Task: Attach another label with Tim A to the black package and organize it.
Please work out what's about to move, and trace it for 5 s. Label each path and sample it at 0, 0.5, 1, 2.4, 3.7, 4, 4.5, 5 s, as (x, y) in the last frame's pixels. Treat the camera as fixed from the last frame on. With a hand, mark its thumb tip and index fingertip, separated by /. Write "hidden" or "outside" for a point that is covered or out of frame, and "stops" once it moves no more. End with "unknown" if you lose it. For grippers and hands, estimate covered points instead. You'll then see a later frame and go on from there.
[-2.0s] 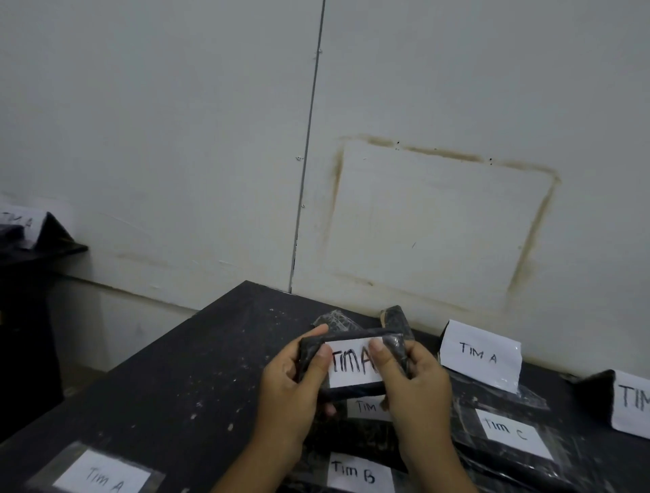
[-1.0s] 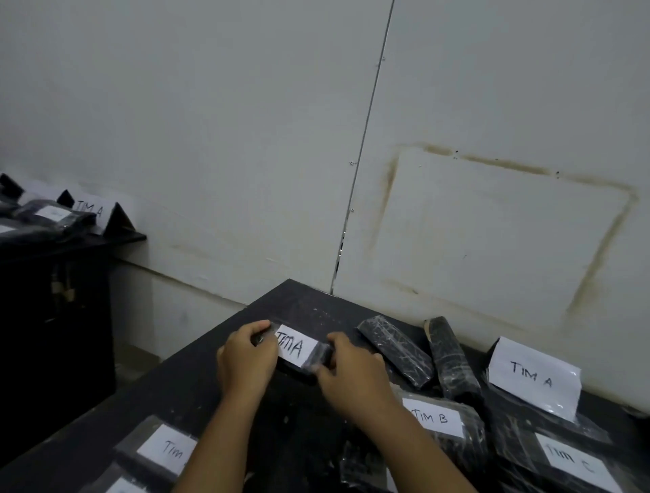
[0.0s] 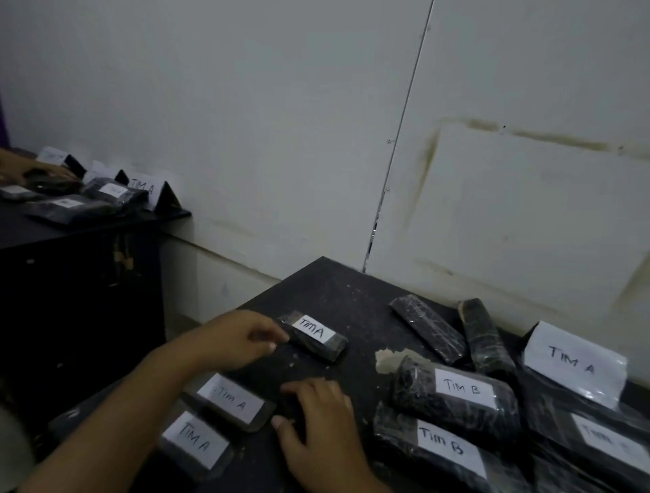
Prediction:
wide black wrapped package: (428, 327) (428, 327) (428, 327) (436, 328) (484, 366) (477, 366) (487, 366) (471, 365)
white Tim A label: (231, 398) (238, 405) (265, 335) (544, 333) (501, 373) (493, 373) (508, 375) (489, 371)
left hand: (277, 345)/(295, 337) (254, 384)/(263, 386) (271, 319)/(272, 325) (433, 327)/(408, 307) (466, 364)/(432, 313) (449, 360)/(427, 318) (481, 363)/(430, 311) (437, 337)/(421, 303)
right hand: (272, 418)/(276, 379) (273, 415)/(276, 383) (312, 364)/(316, 350) (562, 344)/(572, 335) (521, 376)/(543, 353) (514, 373)/(544, 356) (496, 356)/(557, 339) (543, 357)/(542, 352)

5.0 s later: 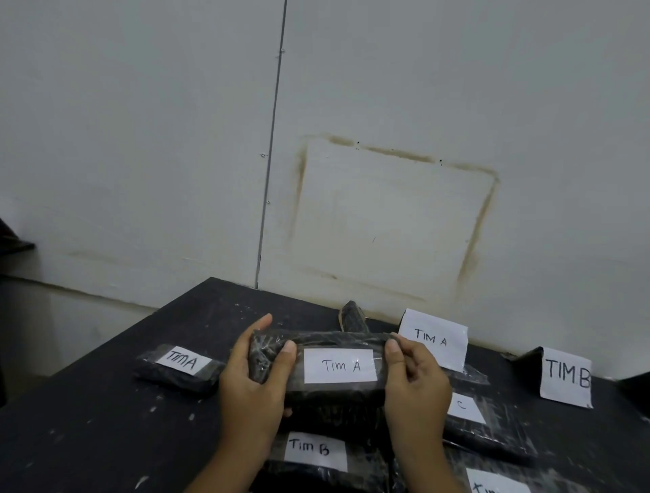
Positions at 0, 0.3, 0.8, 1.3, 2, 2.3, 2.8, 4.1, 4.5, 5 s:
wide black wrapped package: (325, 364) (331, 356) (325, 357) (322, 361) (324, 367) (322, 367) (310, 357) (312, 350) (319, 349) (313, 355)
white Tim A label: (340, 366) (348, 359) (338, 352) (335, 361) (344, 367) (342, 368) (326, 354) (323, 342) (331, 340) (328, 355)
left hand: (294, 343)/(274, 313) (338, 381)/(288, 313) (296, 367)/(276, 312) (296, 347)/(271, 325) (299, 352)/(281, 335) (295, 352)/(275, 333) (276, 339)/(256, 323) (285, 344)/(254, 302) (279, 357)/(260, 301) (311, 365)/(267, 323)
right hand: (387, 342)/(384, 338) (337, 358)/(390, 320) (381, 349)/(385, 318) (362, 336)/(374, 339) (388, 332)/(380, 345) (386, 331)/(381, 349) (373, 345)/(372, 311) (369, 340)/(371, 311) (380, 336)/(384, 312) (313, 355)/(372, 317)

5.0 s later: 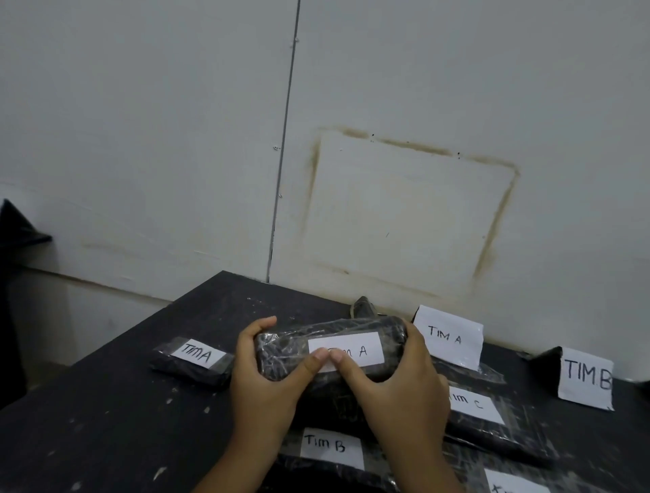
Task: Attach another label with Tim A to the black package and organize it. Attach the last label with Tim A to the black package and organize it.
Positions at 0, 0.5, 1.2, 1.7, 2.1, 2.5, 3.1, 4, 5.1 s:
wide black wrapped package: (331, 352) (330, 356) (317, 357) (223, 354) (150, 393) (155, 399) (145, 399) stops
white Tim A label: (346, 352) (343, 355) (329, 354) (227, 348) (157, 391) stops
white Tim A label: hidden hidden outside outside outside outside outside outside (33, 491)
left hand: (329, 362)/(284, 318) (306, 344)/(278, 313) (279, 334)/(268, 300) (186, 320)/(161, 311) (120, 357)/(97, 350) (121, 356)/(109, 337) outside outside (146, 392)/(136, 405)
right hand: (331, 352)/(390, 314) (377, 335)/(383, 331) (375, 338)/(379, 354) (267, 359)/(281, 340) (172, 432)/(223, 350) outside/(131, 464) outside outside (135, 443)/(173, 404)

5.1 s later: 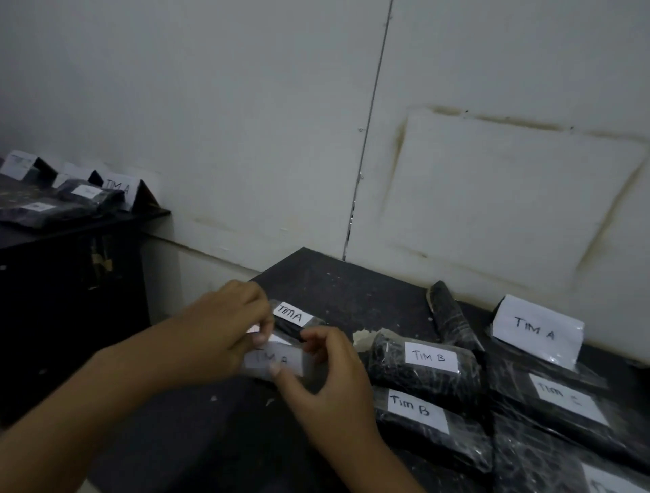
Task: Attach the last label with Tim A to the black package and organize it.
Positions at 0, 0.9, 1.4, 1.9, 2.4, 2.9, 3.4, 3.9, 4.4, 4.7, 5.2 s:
long black wrapped package: (451, 318) (458, 295) (454, 305) (446, 294) (465, 312) (459, 321) (465, 318) (461, 324) (468, 327) (462, 325) (451, 322)
white Tim A label: (274, 359) (579, 306) (594, 304) (527, 306) (498, 311) (495, 319) (494, 316) (493, 322) (507, 325) (495, 322) (485, 319)
left hand: (270, 333)/(267, 341) (505, 327)/(441, 317) (438, 300)/(428, 302) (394, 256)/(403, 255) (435, 292)/(402, 287) (437, 319)/(400, 292) (436, 319)/(401, 295) (453, 317)/(402, 292) (460, 322)/(415, 304) (443, 313)/(403, 304) (445, 339)/(396, 296)
right hand: (270, 367)/(293, 344) (576, 313)/(583, 344) (584, 313)/(583, 339) (513, 314)/(518, 323) (487, 319)/(503, 338) (480, 327)/(492, 341) (501, 305)/(541, 291) (475, 314)/(520, 303) (466, 318)/(512, 312) (495, 314)/(505, 306) (461, 333)/(499, 298)

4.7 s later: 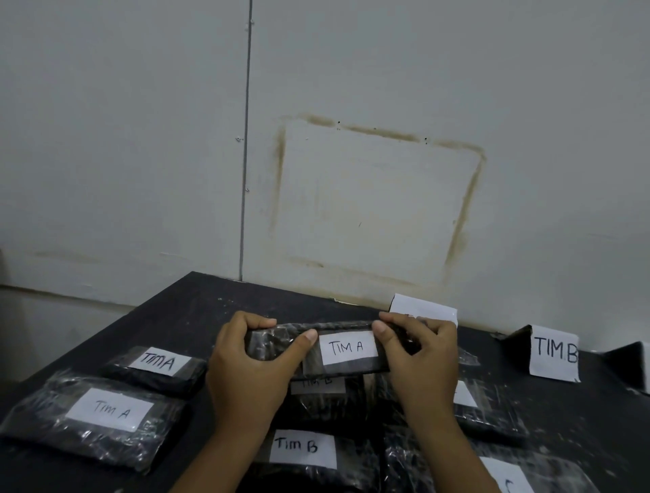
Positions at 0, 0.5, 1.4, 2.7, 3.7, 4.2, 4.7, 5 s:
long black wrapped package: (331, 348) (323, 345) (337, 349) (329, 334) (331, 341) (333, 345) stops
white Tim A label: (348, 347) (342, 343) (356, 344) (342, 330) (347, 338) (354, 344) (357, 344) (360, 343)
left hand: (314, 336)/(275, 332) (320, 364)/(271, 323) (335, 348)/(284, 332) (313, 339)/(266, 326) (324, 348)/(271, 326) (325, 346)/(276, 337) (323, 341)/(279, 345) (316, 334)/(279, 342)
right hand: (371, 324)/(379, 314) (340, 352)/(376, 305) (368, 323)/(388, 309) (383, 321)/(384, 291) (325, 346)/(385, 297) (346, 331)/(396, 290) (358, 325)/(387, 299) (378, 317)/(393, 309)

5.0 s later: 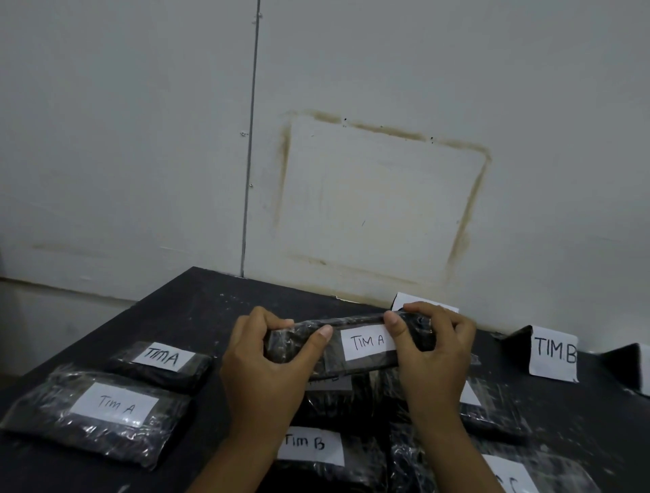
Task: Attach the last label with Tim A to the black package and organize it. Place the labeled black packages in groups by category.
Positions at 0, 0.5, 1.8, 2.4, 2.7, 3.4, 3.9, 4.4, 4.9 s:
long black wrapped package: (349, 345) (347, 342) (56, 457) (27, 479) (29, 483) (82, 492) (82, 492) (82, 492) hidden
white Tim A label: (368, 342) (366, 338) (71, 443) (33, 472) (35, 474) (20, 470) (20, 470) hidden hidden
large black package labeled Tim C: (498, 473) (498, 473) (498, 473) (498, 473) (498, 473) (498, 473) (498, 473) (475, 478) (482, 478)
left hand: (327, 331)/(290, 339) (330, 329)/(289, 326) outside outside outside (24, 422)/outside (411, 404)/(408, 325) (429, 396)/(417, 388) (457, 412)/(421, 371)
right hand: (386, 316)/(401, 308) (407, 314)/(407, 315) outside/(138, 456) outside/(111, 476) outside/(115, 477) outside/(179, 435) (454, 444)/(472, 400) outside/(480, 479) outside/(536, 442)

